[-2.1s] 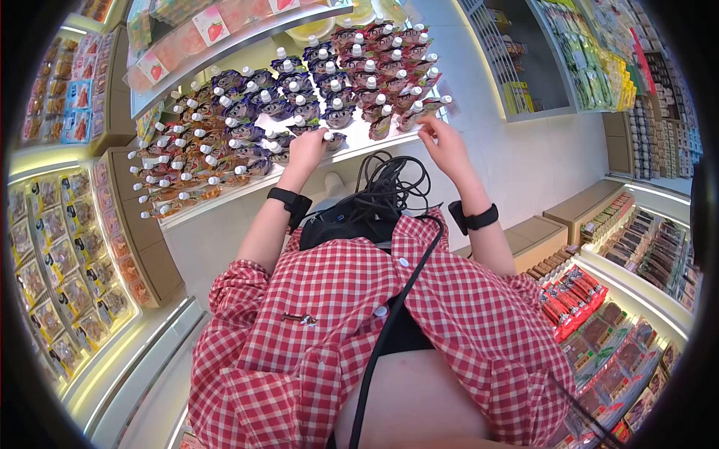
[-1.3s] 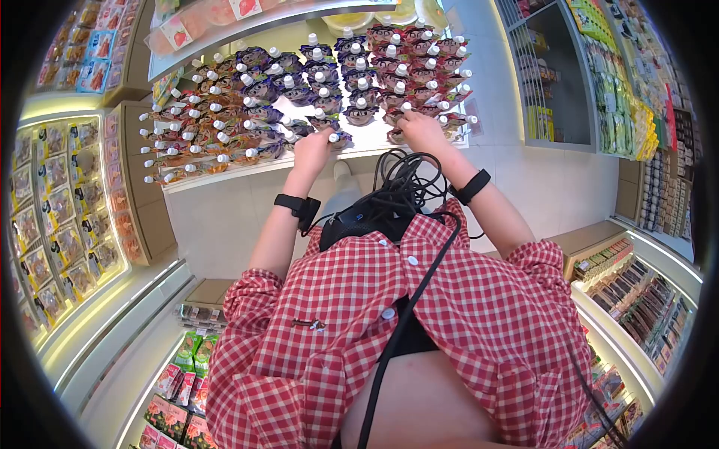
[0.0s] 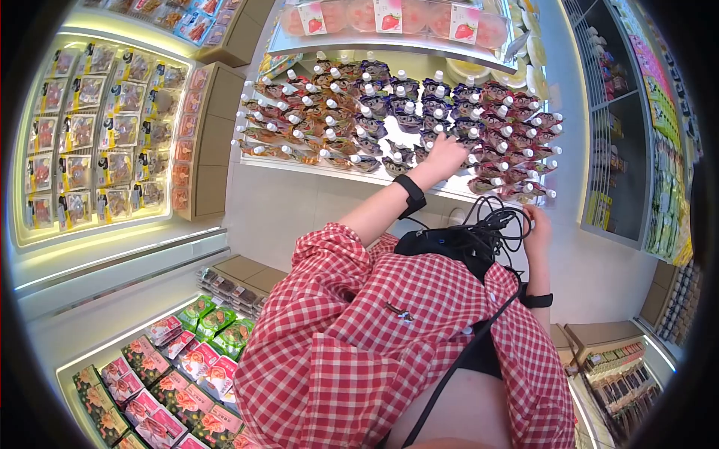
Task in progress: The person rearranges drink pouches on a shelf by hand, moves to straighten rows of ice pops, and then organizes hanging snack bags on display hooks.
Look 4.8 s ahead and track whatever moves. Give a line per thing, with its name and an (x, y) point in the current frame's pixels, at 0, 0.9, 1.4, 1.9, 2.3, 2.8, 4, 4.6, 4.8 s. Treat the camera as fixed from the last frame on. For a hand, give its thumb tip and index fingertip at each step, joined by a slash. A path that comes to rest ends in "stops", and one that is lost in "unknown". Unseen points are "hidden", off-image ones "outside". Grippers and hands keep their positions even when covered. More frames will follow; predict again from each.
purple drink pouch: (461, 161) (512, 178) stops
purple drink pouch: (469, 135) (469, 135) (485, 146) (495, 156) (495, 160) (521, 165) stops
purple drink pouch: (470, 114) (470, 114) (470, 114) (470, 114) (470, 114) (490, 129) (493, 116) (478, 125) (480, 130)
purple drink pouch: hidden (425, 120) (425, 120) (425, 120) (425, 120) (425, 120) (426, 136) (429, 110) (431, 112)
left hand: (456, 159)/(458, 158) (466, 175)/(468, 167) (463, 180)/(465, 174) (465, 180)/(467, 168) (468, 177)/(469, 165) (457, 148)/(458, 139) (421, 135)/(422, 124) (424, 113)/(418, 102) (423, 104)/(422, 90)
right hand: (524, 211)/(526, 208) (500, 159)/(498, 147) (483, 145)/(483, 136) (480, 158)/(481, 151) (474, 165)/(479, 157) (492, 126)/(490, 118) (486, 106)/(487, 96) (480, 126)/(475, 123) (487, 128)/(483, 125)

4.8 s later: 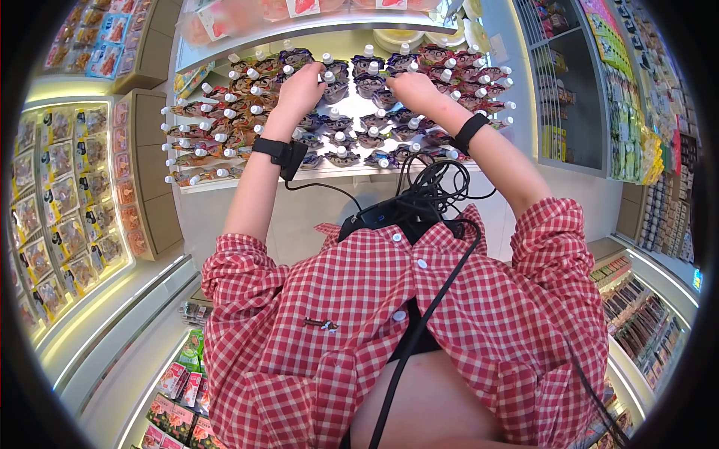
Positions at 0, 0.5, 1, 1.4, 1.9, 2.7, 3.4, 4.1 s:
purple drink pouch: (385, 97) (401, 97) (379, 85) hidden hidden hidden hidden hidden
purple drink pouch: (334, 91) (333, 92) (310, 94) (343, 92) (345, 101) stops
left hand: (325, 85)/(322, 71) (321, 70)/(319, 63) (296, 84)/(296, 77) (335, 100)/(338, 79) (339, 101)/(341, 90) (315, 88)/(315, 74) (307, 99)/(311, 93) (296, 83)/(302, 72)
right hand: (400, 90)/(396, 88) (416, 91)/(412, 91) (395, 80)/(391, 75) (380, 80)/(379, 75) (377, 94)/(376, 91) (418, 106)/(419, 91) (411, 71)/(414, 70) (379, 68)/(375, 66)

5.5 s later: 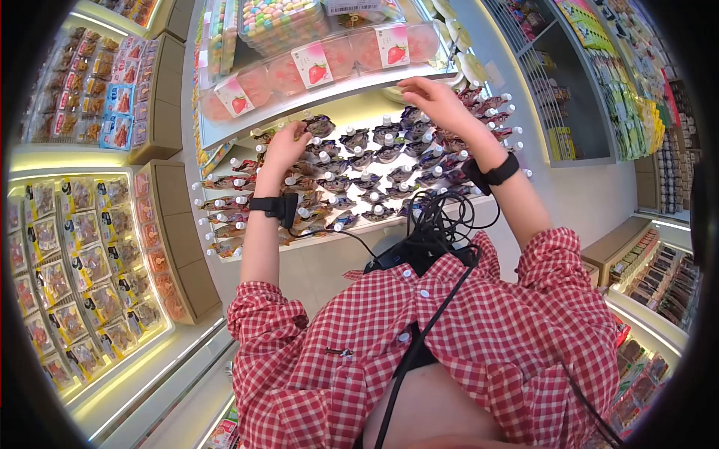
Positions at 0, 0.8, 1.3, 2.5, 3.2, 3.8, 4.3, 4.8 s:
left hand: (309, 136)/(302, 128) (325, 208)/(320, 193) (405, 248)/(399, 235) (277, 362)/(272, 356) (188, 298)/(187, 292) (165, 248)/(167, 242) (166, 223)/(170, 217) (193, 192)/(197, 180)
right hand: (406, 97)/(401, 87) (492, 287)/(490, 286) (513, 276)/(513, 273) (409, 295)/(409, 289) (293, 269)/(292, 261) (262, 334)/(267, 333) (250, 292)/(257, 288) (212, 279)/(222, 275)

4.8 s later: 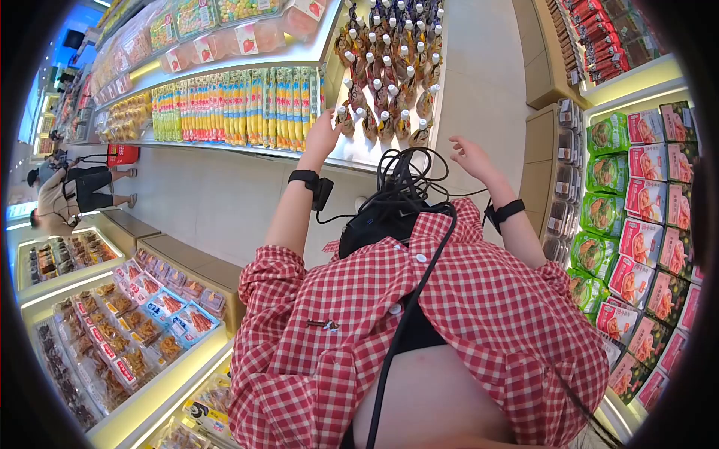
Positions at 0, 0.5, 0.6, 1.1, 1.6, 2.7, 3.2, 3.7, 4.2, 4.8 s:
yellow and blue ice pop: (316, 109) (316, 109) (316, 109) (316, 109) (316, 109) (316, 109) (316, 109) (316, 109) (316, 109) (337, 115)
left hand: (342, 124)/(333, 112) (331, 122)/(330, 124) (336, 124)/(333, 125) (357, 132)/(348, 124) (359, 130)/(353, 132) (380, 138)/(375, 137) (362, 181)/(359, 178) (423, 214)/(421, 208) (311, 153)/(310, 152) (282, 153)/(282, 141)
right hand: (452, 156)/(452, 141) (468, 191)/(471, 180) (465, 185)/(469, 174) (433, 127)/(435, 110) (404, 123)/(402, 111) (504, 190)/(509, 186) (420, 337)/(417, 338) (478, 310)/(479, 306) (441, 285)/(443, 281) (354, 182)/(360, 172)

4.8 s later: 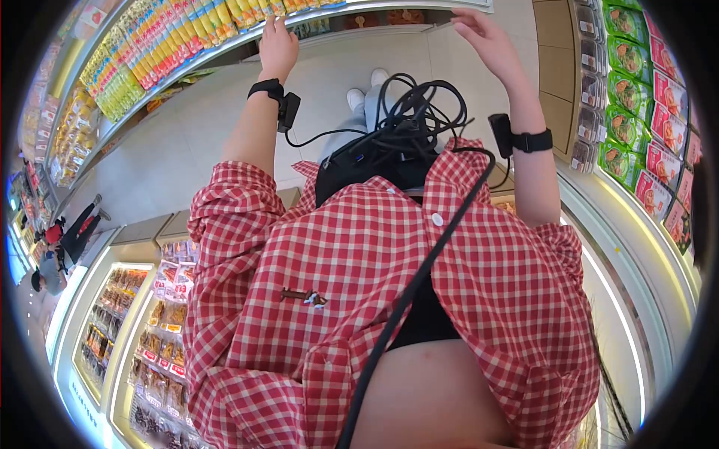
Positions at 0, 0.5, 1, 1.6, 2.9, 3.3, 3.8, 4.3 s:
left hand: (293, 33)/(284, 18) (309, 9)/outside (352, 6)/outside outside outside outside outside outside
right hand: (457, 30)/(455, 18) (393, 3)/outside outside outside (433, 19)/(444, 10) (410, 17)/(426, 4) (425, 16)/(434, 1) outside

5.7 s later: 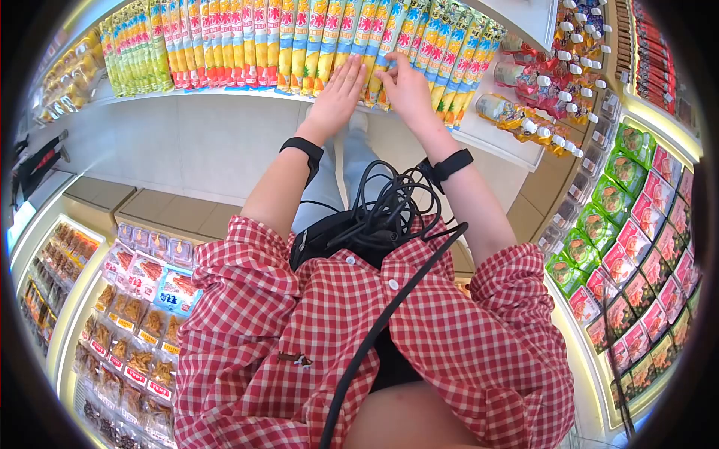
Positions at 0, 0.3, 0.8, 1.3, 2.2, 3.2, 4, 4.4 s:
yellow and blue ice pop: (386, 51) (388, 51) (395, 48) (395, 44) (391, 43) (393, 26) (387, 28) (387, 30)
left hand: (357, 94)/(365, 65) (358, 95)/(370, 66) (360, 98)/(384, 72) (360, 98)/(385, 74) (380, 92)/(376, 63) (385, 65)/(372, 60) (379, 41)/(365, 35) (377, 39)/(362, 36)
right hand: (378, 72)/(389, 63) (378, 63)/(396, 60) (387, 58)/(402, 60) (389, 44)/(406, 50) (391, 46)/(398, 53) (390, 44)/(399, 43) (388, 60)/(390, 39) (391, 64)/(389, 38)

